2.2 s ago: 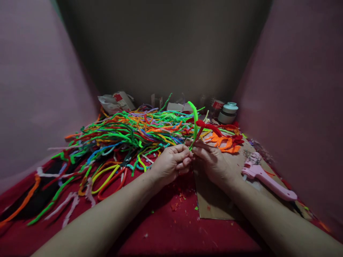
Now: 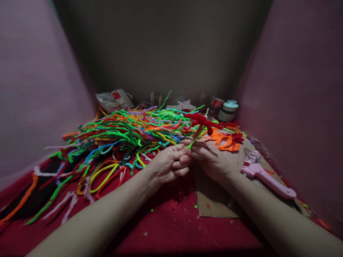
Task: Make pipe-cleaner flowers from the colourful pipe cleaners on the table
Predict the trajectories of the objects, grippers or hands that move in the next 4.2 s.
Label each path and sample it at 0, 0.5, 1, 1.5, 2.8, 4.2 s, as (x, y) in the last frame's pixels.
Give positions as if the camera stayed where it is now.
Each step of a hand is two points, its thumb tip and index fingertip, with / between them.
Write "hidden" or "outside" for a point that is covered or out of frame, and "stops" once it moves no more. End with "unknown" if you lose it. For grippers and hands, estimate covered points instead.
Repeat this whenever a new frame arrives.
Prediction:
left hand: (190, 149)/(191, 150) (196, 153)/(191, 154) (190, 151)/(190, 157) (193, 149)/(188, 156) (193, 150)/(189, 160) (190, 150)/(185, 159)
right hand: (192, 151)/(188, 144) (194, 149)/(196, 153) (192, 149)/(192, 148) (191, 148)/(190, 150) (193, 145)/(190, 147) (191, 150)/(189, 147)

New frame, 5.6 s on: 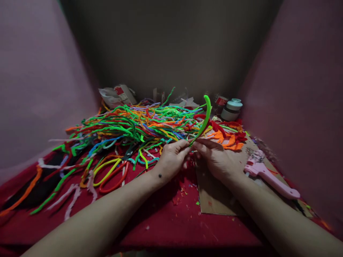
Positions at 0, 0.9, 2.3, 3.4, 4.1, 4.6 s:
red pipe-cleaner flower with green leaf: (203, 129) (202, 129) (207, 129) (188, 136) stops
small roll of floral tape: hidden hidden hidden (184, 162) (189, 172) (190, 165)
left hand: (192, 148)/(194, 154) (196, 149)/(196, 155) (197, 144)/(195, 154) (199, 149)/(197, 153) (192, 146)/(194, 152) (195, 144)/(192, 145)
right hand: (194, 144)/(188, 140) (196, 145)/(191, 143) (196, 145)/(193, 145) (187, 159)/(188, 164) (187, 164)/(180, 164) (187, 158)/(183, 157)

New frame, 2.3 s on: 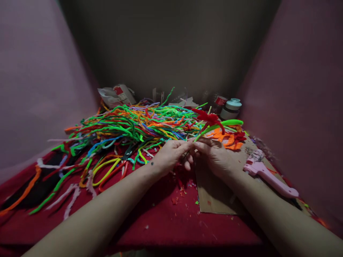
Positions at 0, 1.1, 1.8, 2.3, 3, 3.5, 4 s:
red pipe-cleaner flower with green leaf: (206, 128) (187, 136) (187, 137) (188, 135) (186, 136) (192, 135) (186, 137)
small roll of floral tape: hidden (183, 161) (188, 171) (188, 164) (192, 166) stops
left hand: (196, 143)/(194, 154) (198, 149)/(196, 153) (191, 146)/(193, 152) (194, 144)/(191, 145) (194, 146)/(194, 148) (194, 144)/(190, 138) (194, 148)/(188, 150)
right hand: (195, 144)/(192, 145) (186, 158)/(187, 163) (186, 164)/(179, 164) (186, 158)/(182, 157) (189, 157)/(183, 166) (188, 153)/(180, 149) (190, 158)/(187, 164)

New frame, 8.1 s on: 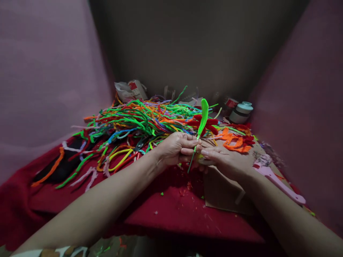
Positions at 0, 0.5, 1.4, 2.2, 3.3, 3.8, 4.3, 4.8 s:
red pipe-cleaner flower with green leaf: (201, 131) (203, 130) (201, 140) stops
red and yellow handled scissors: (126, 157) (126, 157) (123, 162) (113, 170) (141, 151) (173, 201) (178, 195) (183, 187)
small roll of floral tape: (204, 158) (212, 167) (213, 166) (213, 165) stops
left hand: (204, 142)/(198, 147) (203, 143)/(204, 145) (134, 156)/(131, 157) (126, 165)/(137, 154) (162, 159)/(161, 161) (189, 202)/(185, 215) (192, 197)/(191, 209) (198, 191)/(187, 204)
right hand: (201, 152)/(197, 162) (206, 157)/(200, 167) (207, 158)/(203, 164) (208, 158)/(204, 162) stops

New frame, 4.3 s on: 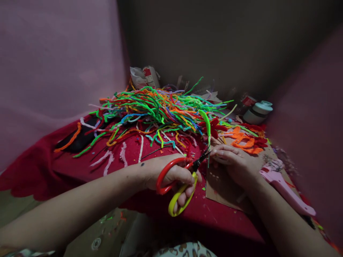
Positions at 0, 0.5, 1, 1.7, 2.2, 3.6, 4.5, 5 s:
red and yellow handled scissors: (184, 178) (188, 172) (179, 174) (155, 147) stops
small roll of floral tape: (222, 160) (221, 159) (224, 157) (223, 163) hidden (212, 172) (223, 163) hidden
left hand: (194, 184)/(193, 195) (202, 181)/(189, 190) (185, 182)/(177, 187) (213, 155)/(216, 157) (218, 160)/(212, 161) (202, 171)/(203, 174) (210, 158)/(220, 149) (211, 158)/(204, 160)
right hand: (216, 154)/(211, 155) (216, 153)/(211, 155) (219, 150)/(213, 153) (229, 158)/(223, 160) (218, 162)/(214, 167) (210, 164)/(208, 181) (219, 153)/(211, 160) (212, 156)/(209, 160)

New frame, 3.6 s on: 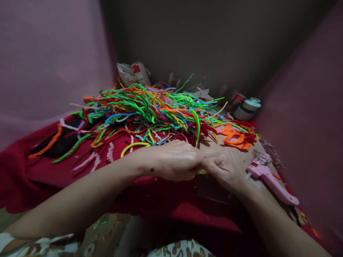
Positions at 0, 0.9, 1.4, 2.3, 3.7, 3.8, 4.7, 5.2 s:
red pipe-cleaner flower with green leaf: (199, 133) (200, 130) (200, 134) (200, 133) (208, 128) (208, 128) (211, 123) (205, 130)
small roll of floral tape: (203, 171) (213, 161) hidden hidden hidden hidden hidden hidden
left hand: (193, 170)/(194, 173) (200, 156)/(210, 147) (201, 157)/(194, 159) (202, 149)/(197, 152) (208, 148)/(211, 152) (207, 147)/(208, 153) (208, 139)/(206, 137) (198, 122)/(200, 111)
right hand: (200, 163)/(199, 180) (209, 152)/(202, 159) (203, 154)/(200, 159) (207, 153)/(205, 150) (211, 149)/(210, 150) (209, 150)/(209, 151) (208, 152)/(207, 150) (202, 165)/(202, 161)

